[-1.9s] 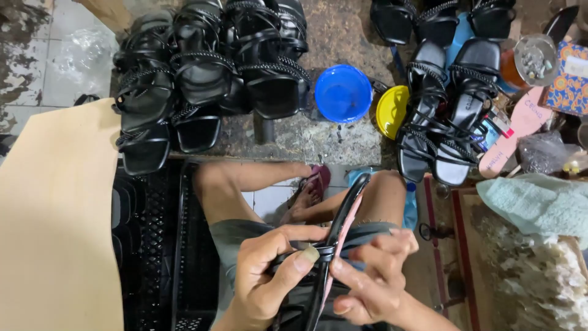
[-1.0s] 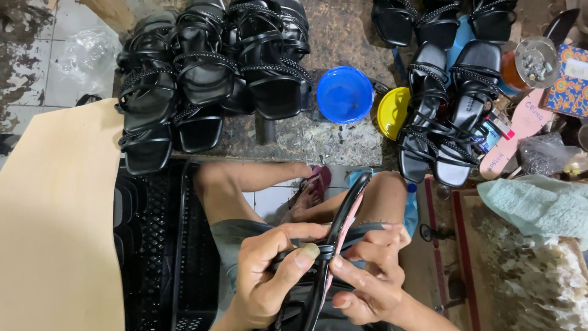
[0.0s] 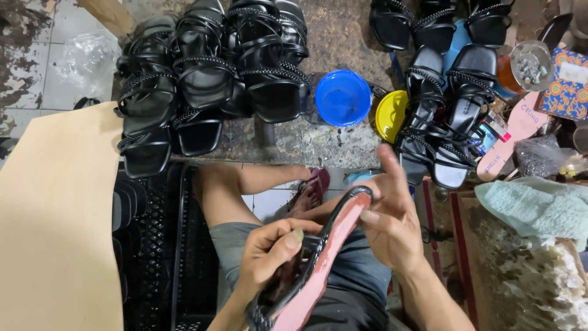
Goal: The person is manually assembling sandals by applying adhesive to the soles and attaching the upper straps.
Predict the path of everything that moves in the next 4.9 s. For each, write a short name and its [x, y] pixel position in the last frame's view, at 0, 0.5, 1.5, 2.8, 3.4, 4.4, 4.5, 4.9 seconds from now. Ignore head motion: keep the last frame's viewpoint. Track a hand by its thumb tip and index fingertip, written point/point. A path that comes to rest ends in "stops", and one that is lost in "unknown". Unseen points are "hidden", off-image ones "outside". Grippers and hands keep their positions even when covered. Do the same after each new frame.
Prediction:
black strappy sandal with pink underside: [314, 262] [306, 239] [314, 227] [329, 235] [335, 236] [316, 237] [302, 232] [300, 223]
left hand: [296, 235]/[286, 256] [273, 255]/[291, 236] [315, 268]/[308, 241] [310, 270]/[323, 245] [312, 272]/[330, 249] [302, 255]/[315, 228] [289, 252]/[303, 223] [281, 246]/[297, 217]
right hand: [363, 215]/[383, 149] [348, 178]/[364, 124] [335, 309]/[318, 246] outside/[336, 291] outside/[329, 296] [390, 204]/[393, 209] [360, 165]/[355, 144] [341, 125]/[345, 115]

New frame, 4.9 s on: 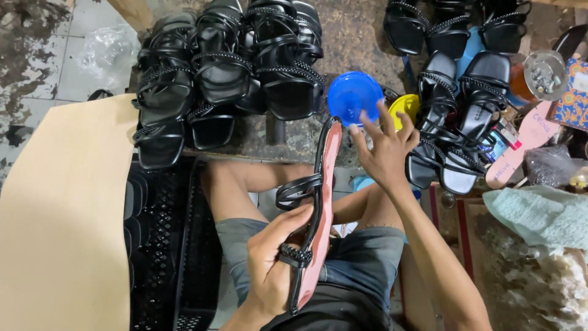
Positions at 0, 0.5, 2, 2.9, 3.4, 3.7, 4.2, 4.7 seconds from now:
black strappy sandal with pink underside: [315, 218] [338, 224] [339, 231] [342, 225] [318, 216] [314, 210] [334, 214] [338, 221]
left hand: [296, 239]/[312, 212] [329, 245]/[339, 217] [323, 247]/[342, 222] [324, 248]/[343, 215] [305, 224]/[318, 200] [302, 217]/[313, 196] [317, 224]/[335, 200] [324, 226]/[342, 203]
right hand: [355, 126]/[359, 117] [351, 310]/[331, 265] [346, 322]/[327, 298] outside/[331, 290] [347, 125]/[356, 111] [357, 135]/[356, 130] [341, 308]/[319, 272] [342, 318]/[319, 282]

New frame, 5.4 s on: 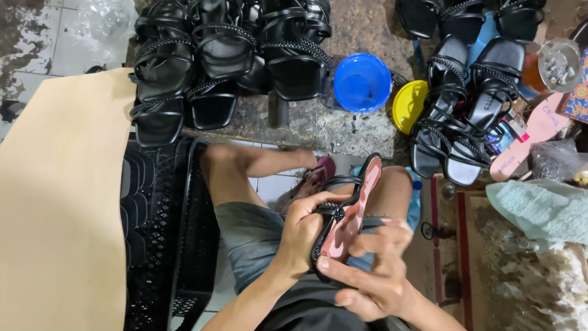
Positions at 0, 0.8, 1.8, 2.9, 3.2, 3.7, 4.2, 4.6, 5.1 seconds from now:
black strappy sandal with pink underside: [347, 213] [339, 213] [312, 196] [299, 226] [298, 219] [285, 198] [296, 195] [305, 196] [318, 195]
left hand: [328, 215]/[353, 199] [315, 215]/[341, 198] [288, 197]/[306, 177] [297, 219]/[311, 205] [297, 225]/[299, 207] [275, 187]/[308, 177] [282, 185]/[302, 181] [291, 185]/[320, 182] [302, 191]/[317, 179]
right hand: [343, 299]/[320, 263] [327, 279]/[319, 241] [315, 260]/[308, 207] [339, 235]/[340, 181] [325, 228]/[330, 181] [350, 103]/[362, 78] [347, 217]/[360, 175] [307, 279]/[308, 233] [296, 292]/[295, 218]

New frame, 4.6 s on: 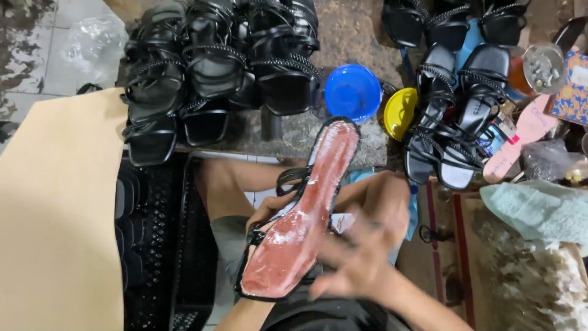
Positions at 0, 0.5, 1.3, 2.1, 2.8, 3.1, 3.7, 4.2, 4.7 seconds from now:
black strappy sandal with pink underside: [301, 213] [315, 212] [300, 234] [284, 173] [317, 171] [286, 113] hidden hidden hidden
left hand: [287, 203]/[316, 200] [299, 208]/[313, 196] [296, 206]/[318, 205] [236, 224]/[235, 208] [288, 251]/[294, 202] [257, 218]/[240, 165] unknown
right hand: [306, 297]/[306, 252] [296, 313]/[292, 239] [340, 244]/[346, 188] [355, 222]/[369, 171] [343, 177]/[366, 129] [375, 178]/[370, 129] outside [204, 53]/outside [233, 91]/[216, 57]

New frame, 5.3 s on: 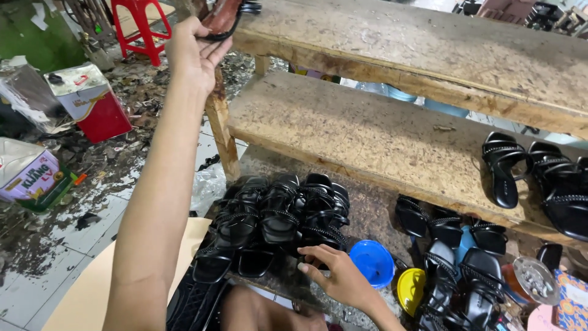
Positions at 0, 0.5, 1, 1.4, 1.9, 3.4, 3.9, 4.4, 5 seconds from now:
black strappy sandal with pink underside: [503, 168] [503, 168] [503, 168] [503, 168] [511, 164] outside outside outside outside
left hand: [211, 36]/[209, 26] [230, 76]/[233, 76] outside outside outside outside outside outside outside
right hand: [302, 267]/[296, 251] [322, 277]/[320, 256] outside/[356, 308] [421, 291]/[423, 289] [491, 188]/[528, 171] [367, 295]/[376, 272] outside outside outside

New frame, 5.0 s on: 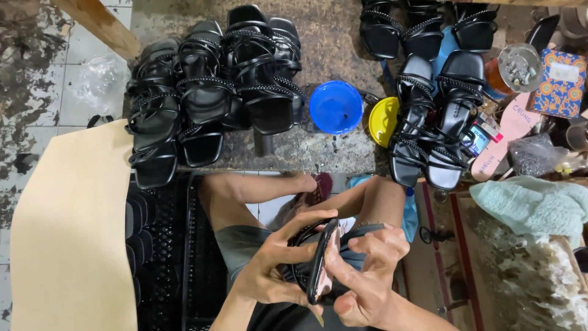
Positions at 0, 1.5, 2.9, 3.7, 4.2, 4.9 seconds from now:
black strappy sandal with pink underside: [320, 262] [324, 272] [312, 277] [321, 276] [316, 275] [297, 272]
left hand: [312, 301]/[331, 245] [314, 317]/[332, 237] [304, 295]/[327, 223] [316, 297]/[335, 227] [314, 284]/[334, 221] [292, 252]/[310, 205]
right hand: [350, 299]/[320, 254] [338, 320]/[327, 270] [341, 321]/[328, 273] [351, 307]/[341, 249] [343, 314]/[375, 271] [337, 155]/[343, 134]

